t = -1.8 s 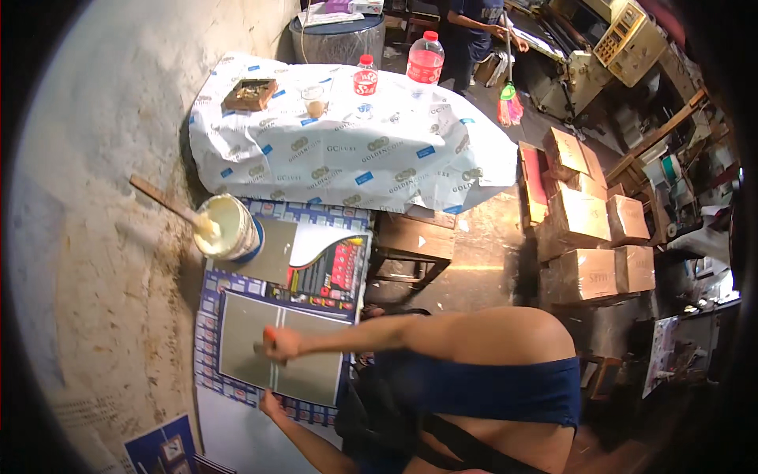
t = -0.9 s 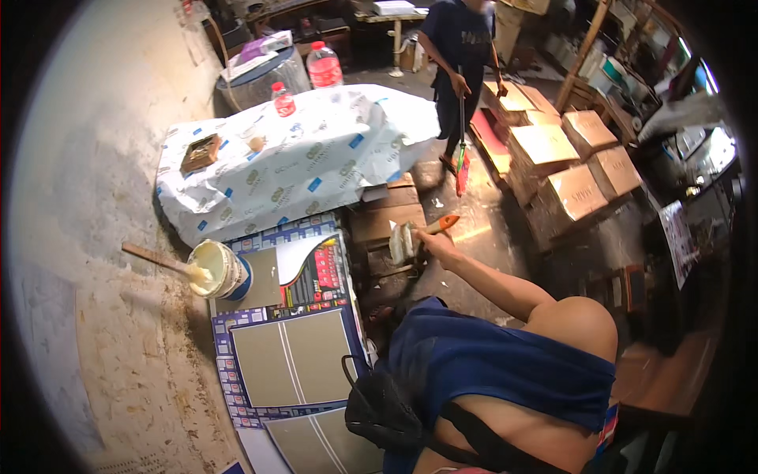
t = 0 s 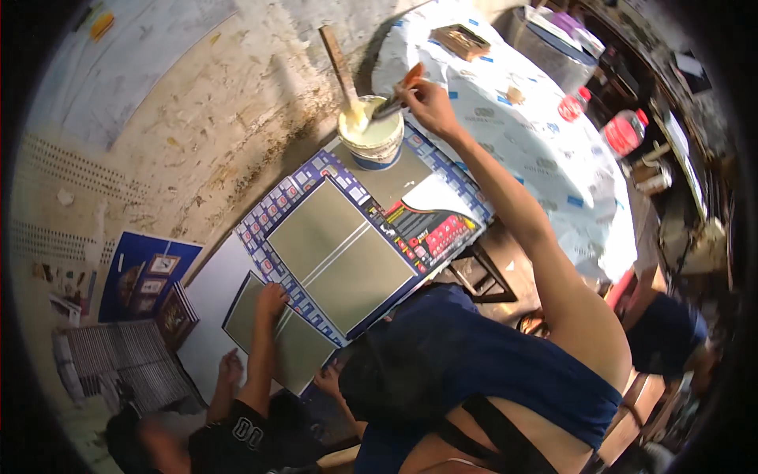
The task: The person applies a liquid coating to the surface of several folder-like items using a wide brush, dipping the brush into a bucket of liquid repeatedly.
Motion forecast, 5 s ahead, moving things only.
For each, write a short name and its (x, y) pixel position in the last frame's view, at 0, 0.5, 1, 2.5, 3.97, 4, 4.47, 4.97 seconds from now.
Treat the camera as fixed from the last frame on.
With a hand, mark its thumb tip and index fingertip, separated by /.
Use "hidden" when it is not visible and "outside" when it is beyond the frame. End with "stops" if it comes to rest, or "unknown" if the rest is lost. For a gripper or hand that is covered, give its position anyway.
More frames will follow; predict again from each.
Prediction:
wide brush with orange handle: (397, 97) (369, 107) (354, 102) (344, 189) (275, 224) (265, 214) (273, 226) (287, 238)
left hand: (285, 296)/(284, 295) (248, 325)/(245, 324) (259, 360)/(257, 361) (381, 313)/(343, 287) (387, 301)/(338, 290) (386, 301)/(337, 290) (387, 300)/(342, 317) (387, 300)/(347, 326)
right hand: (393, 89)/(396, 92) (360, 109)/(371, 102) (344, 102)/(356, 102) (342, 188)/(342, 185) (273, 222)/(269, 219) (266, 215)/(262, 212) (277, 233)/(271, 231) (294, 243)/(288, 241)

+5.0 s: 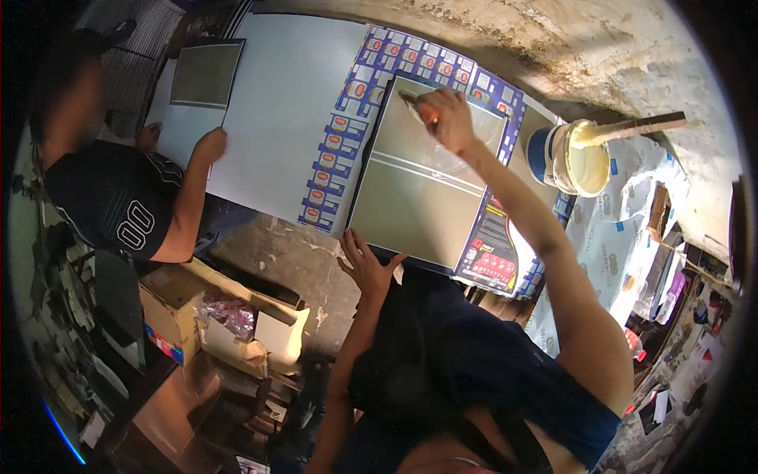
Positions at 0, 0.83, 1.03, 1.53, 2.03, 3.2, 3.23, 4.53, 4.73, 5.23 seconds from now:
wide brush with orange handle: (420, 108) (426, 167) (459, 106) (499, 195) (446, 197) (406, 53) (412, 52) (378, 229) (356, 276) (400, 221)
left hand: (407, 251)/(353, 228) (403, 253)/(352, 232) (402, 253)/(352, 232) (398, 253)/(348, 233) (395, 253)/(349, 231) (400, 254)/(348, 235) (398, 253)/(345, 235) (446, 121)/(429, 115) stops
right hand: (419, 120)/(418, 111) (427, 165)/(424, 162) (450, 118)/(443, 106) (490, 189)/(493, 185) (454, 198)/(454, 189) (400, 66)/(396, 54) (403, 63)/(399, 51) (372, 245)/(366, 224) (359, 278)/(350, 261) (400, 230)/(391, 210)

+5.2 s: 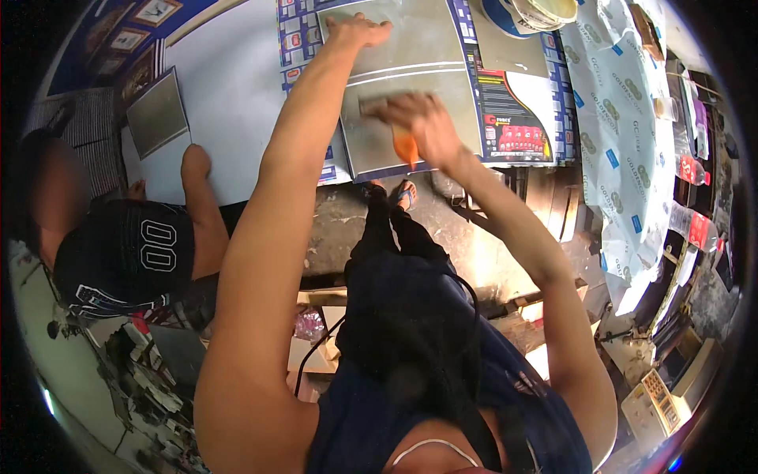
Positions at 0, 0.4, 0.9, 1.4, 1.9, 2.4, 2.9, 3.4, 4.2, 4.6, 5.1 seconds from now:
wide brush with orange handle: (393, 121) (440, 182) (424, 158) (424, 120) (455, 91) (465, 134) (534, 131) (424, 81) outside outside (345, 82)
left hand: (386, 20)/(373, 26) (382, 26)/(368, 25) (377, 188)/(366, 160) (365, 184)/(356, 159) (236, 88)/(236, 84) (371, 176)/(356, 153) (375, 180)/(359, 152) (374, 188)/(354, 155) (378, 191)/(357, 159) (381, 192)/(360, 159) (395, 183)/(361, 158)
right hand: (399, 130)/(378, 114) (445, 190)/(442, 185) (435, 153)/(437, 152) (427, 129)/(431, 122) (449, 98)/(452, 97) (469, 138)/(472, 132) (509, 128)/(510, 122) (433, 80)/(430, 70) outside outside (350, 73)/(344, 74)

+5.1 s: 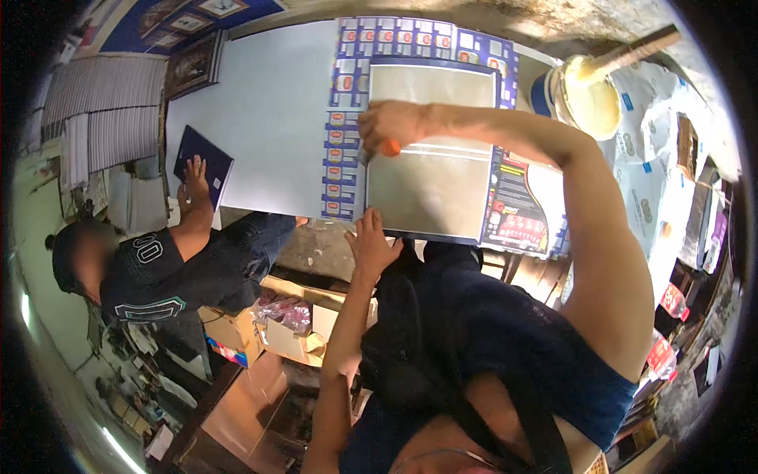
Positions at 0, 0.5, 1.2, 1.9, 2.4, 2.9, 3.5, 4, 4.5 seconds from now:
wide brush with orange handle: (377, 148) (495, 215) (473, 225) (505, 308) (539, 302) (463, 138) (550, 300) (639, 222) (583, 89)
grey board book cover with navy edges: (429, 150) (429, 150) (429, 150) (429, 150) (432, 144) (400, 144) (339, 137) (296, 140) (204, 137)
left hand: (398, 240)/(376, 209) (400, 236)/(372, 205) (395, 231)/(377, 202) (384, 161)/(370, 149) (381, 123)/(369, 123) (350, 132)/(343, 131) (285, 135)/(282, 134) (273, 131)/(259, 122) (351, 237)/(348, 228)
right hand: (383, 141)/(378, 139) (491, 220)/(496, 215) (478, 239)/(469, 233) (504, 309)/(506, 301) (535, 292)/(541, 289) (468, 138)/(477, 140) (558, 297)/(557, 294) (650, 233)/(643, 222) (592, 82)/(597, 84)

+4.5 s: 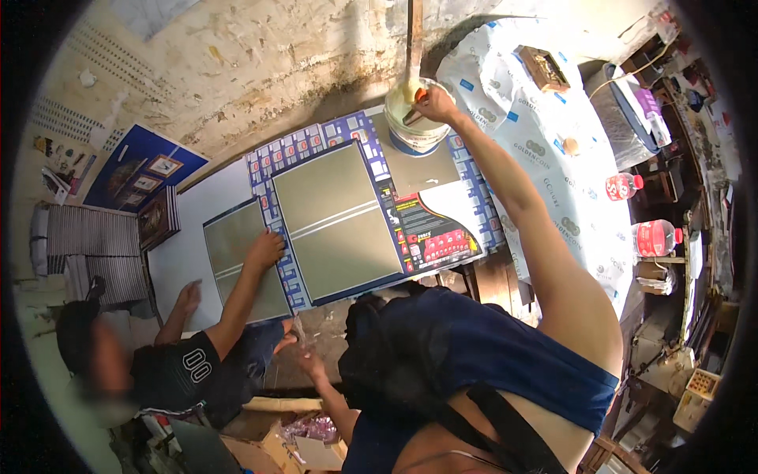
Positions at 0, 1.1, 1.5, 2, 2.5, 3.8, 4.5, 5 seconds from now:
wide brush with orange handle: (417, 107) (358, 85) (310, 175) (372, 198) (363, 248) (344, 143) (316, 145) (274, 156)
left hand: (315, 325)/(311, 320) (320, 283)/(303, 269) (341, 291)/(315, 247) (344, 293)/(318, 249) (338, 291)/(311, 247) (360, 294)/(327, 277) stops
right hand: (418, 96)/(426, 94) (360, 88)/(355, 77) (309, 174)/(305, 167) (367, 197)/(369, 196) (367, 244)/(370, 243) (344, 139)/(344, 133) (316, 159)/(318, 148) (272, 166)/(273, 158)

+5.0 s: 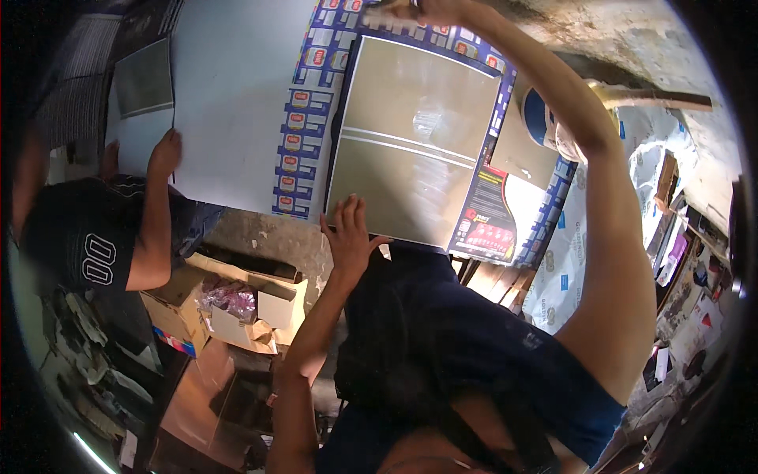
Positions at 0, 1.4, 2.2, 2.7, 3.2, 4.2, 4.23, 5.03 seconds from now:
wide brush with orange handle: (397, 12) (396, 81) (404, 204) (480, 86) (353, 20) (482, 193) (485, 199) (456, 158)
left hand: (389, 238)/(359, 197) (392, 233)/(338, 198) (388, 228)/(336, 198) (389, 231)/(335, 202) (392, 233)/(337, 203) (390, 229)/(336, 198) stops
right hand: (385, 22)/(389, 12) (400, 84)/(396, 71) (413, 199)/(405, 189) (478, 79)/(478, 72) (349, 46)/(352, 25) (484, 190)/(480, 187) (489, 191)/(484, 188) (467, 171)/(456, 156)

